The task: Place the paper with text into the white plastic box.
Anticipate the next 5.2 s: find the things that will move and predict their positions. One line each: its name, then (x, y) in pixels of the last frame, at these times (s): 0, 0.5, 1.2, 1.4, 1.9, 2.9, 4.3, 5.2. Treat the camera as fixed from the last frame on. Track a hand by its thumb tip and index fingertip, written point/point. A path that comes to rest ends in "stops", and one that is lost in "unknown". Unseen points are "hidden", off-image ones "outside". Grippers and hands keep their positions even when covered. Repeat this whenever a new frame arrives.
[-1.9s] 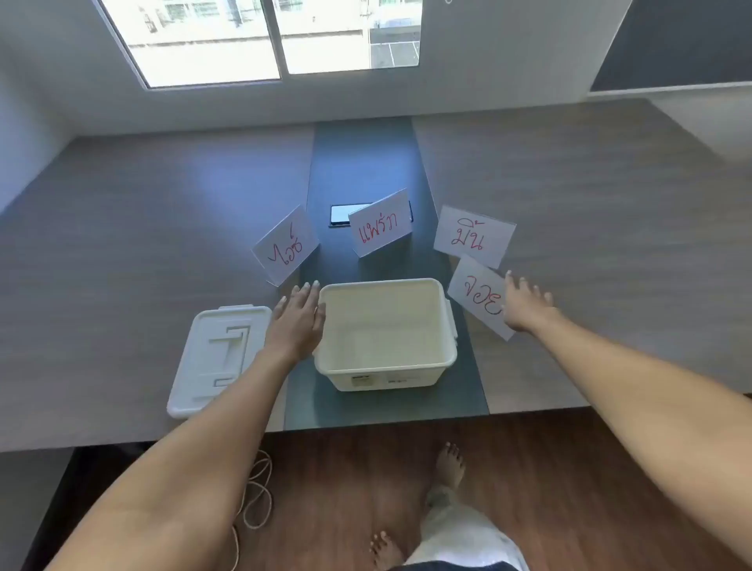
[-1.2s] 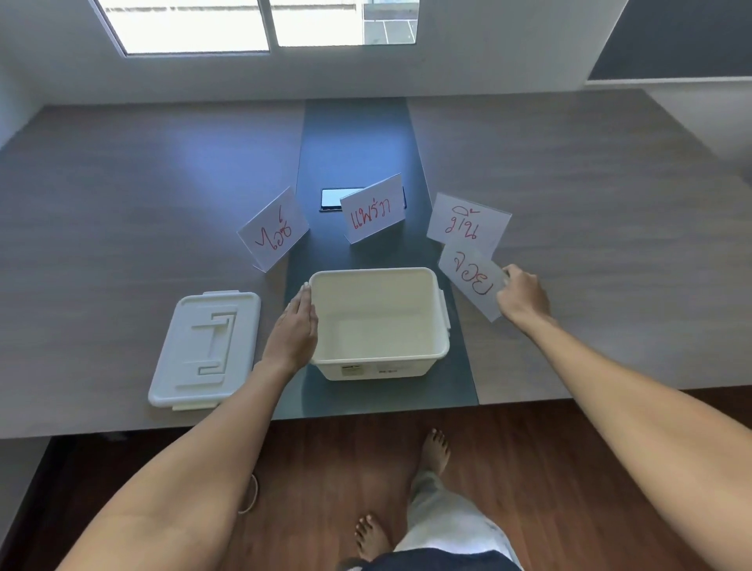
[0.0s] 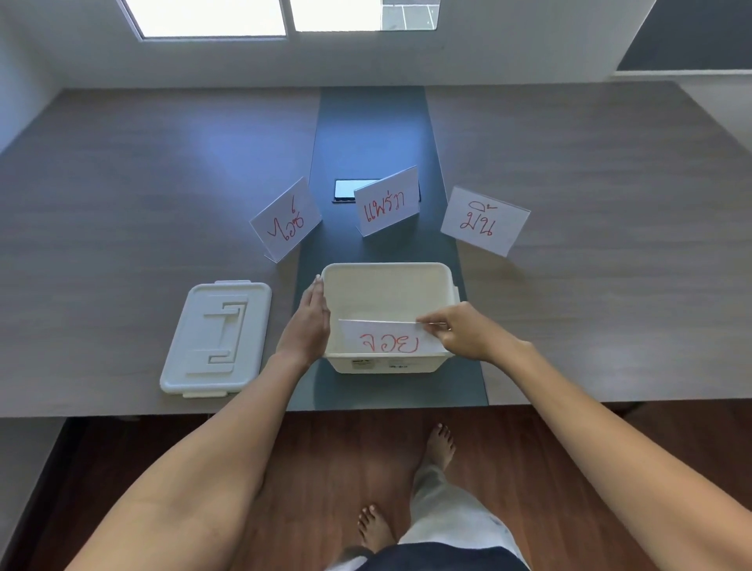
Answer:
white paper card with red text มิ้น: (484, 220) (484, 220) (484, 220) (480, 218) (471, 223) (400, 302) (397, 329) (397, 329)
right hand: (431, 329)/(418, 322) (423, 322)/(414, 323) (487, 210)/(487, 205) (500, 220)/(512, 201) (509, 227)/(501, 225) (444, 288)/(427, 279) (409, 184)/(403, 179) (399, 181)/(394, 185)

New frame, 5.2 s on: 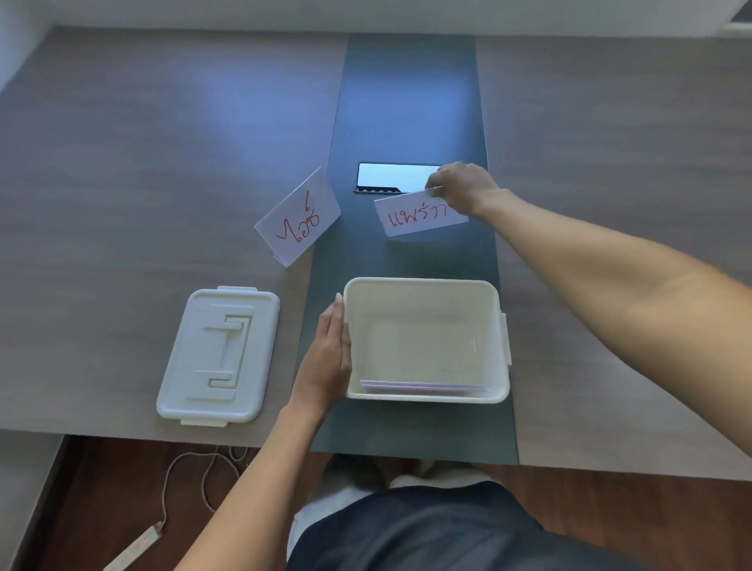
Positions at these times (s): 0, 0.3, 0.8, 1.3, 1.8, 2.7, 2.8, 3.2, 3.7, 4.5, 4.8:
white paper card with red text แพร่วา: (421, 212) (428, 205) (426, 289) (421, 368) (422, 380) stops
white paper card with red text ไอซ์: (297, 217) (297, 217) (297, 217) (297, 217) (297, 217) (297, 217) (297, 217) (298, 221) (333, 207) (428, 275) (428, 337)
right hand: (438, 185)/(430, 188) (450, 178)/(444, 174) (452, 264)/(444, 255) (449, 352)/(435, 345) (439, 357)/(435, 355) (363, 190)/(354, 181) (346, 192)/(334, 178) (318, 194)/(293, 183) (365, 170)/(342, 177) (473, 252)/(456, 245) (470, 322)/(450, 309)

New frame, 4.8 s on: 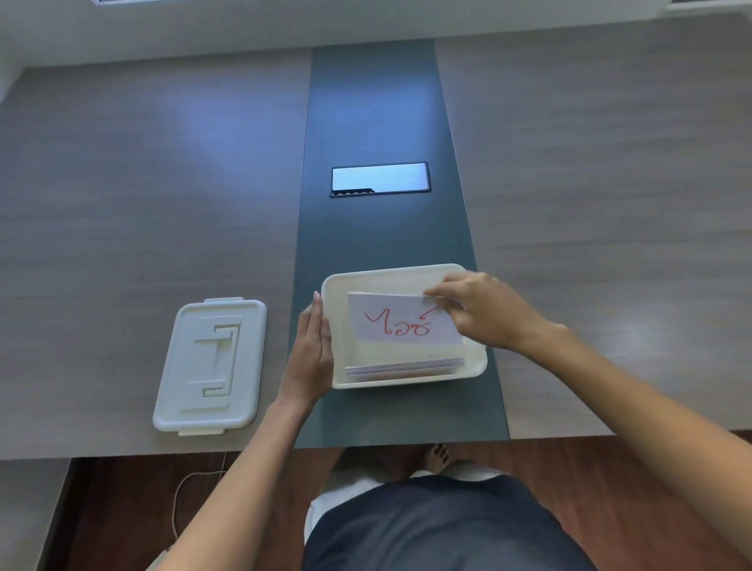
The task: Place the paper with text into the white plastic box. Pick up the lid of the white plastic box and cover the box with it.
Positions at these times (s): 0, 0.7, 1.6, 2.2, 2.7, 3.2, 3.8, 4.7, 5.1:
white paper card with red text ไอซ์: (404, 320) (403, 362) hidden hidden hidden hidden hidden hidden hidden
white plastic box lid: (211, 366) (211, 366) (211, 366) (208, 365) (210, 328) (274, 247) (381, 261) (403, 327) (402, 327)
left hand: (325, 320)/(316, 295) (328, 320)/(321, 291) (162, 412)/(145, 413) (184, 430)/(198, 423) (172, 388)/(173, 384) (217, 296)/(213, 292) (302, 279)/(301, 274) (327, 319)/(323, 308) (326, 322)/(316, 321)
right hand: (442, 302)/(423, 293) (412, 306)/(398, 303) (227, 299)/(224, 291) (230, 319)/(232, 296) (238, 273)/(253, 280) (326, 194)/(317, 195) (458, 225)/(454, 227) (486, 314)/(483, 320) (480, 309)/(473, 315)

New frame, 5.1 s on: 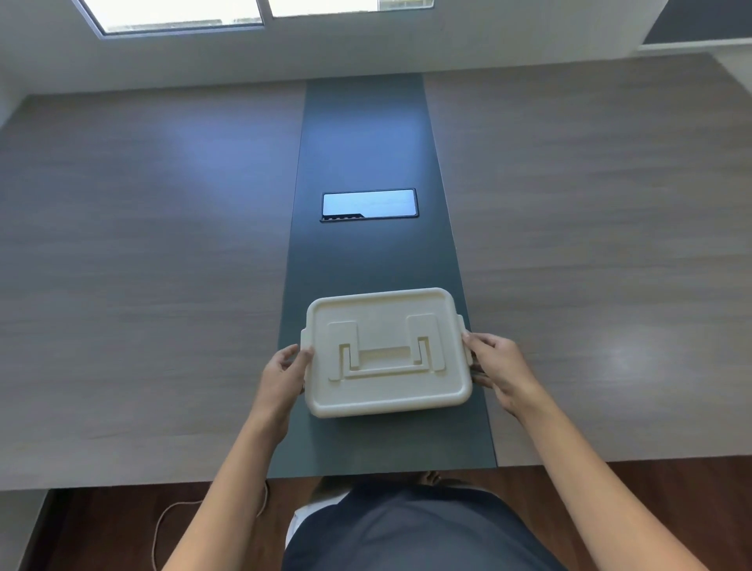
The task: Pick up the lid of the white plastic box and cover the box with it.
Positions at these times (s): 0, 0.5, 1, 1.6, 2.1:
white plastic box lid: (387, 352) (387, 351) (386, 352) (383, 342) (373, 277)
white plastic box: (388, 361) (388, 361) (388, 361) (385, 352) (374, 305)
left hand: (311, 347)/(302, 346) (310, 346)/(293, 336) (312, 347)/(299, 340) (311, 337)/(303, 335) (312, 272)/(303, 273)
right hand: (463, 334)/(457, 340) (463, 333)/(468, 328) (455, 340)/(463, 330) (449, 330)/(460, 319) (430, 269)/(441, 265)

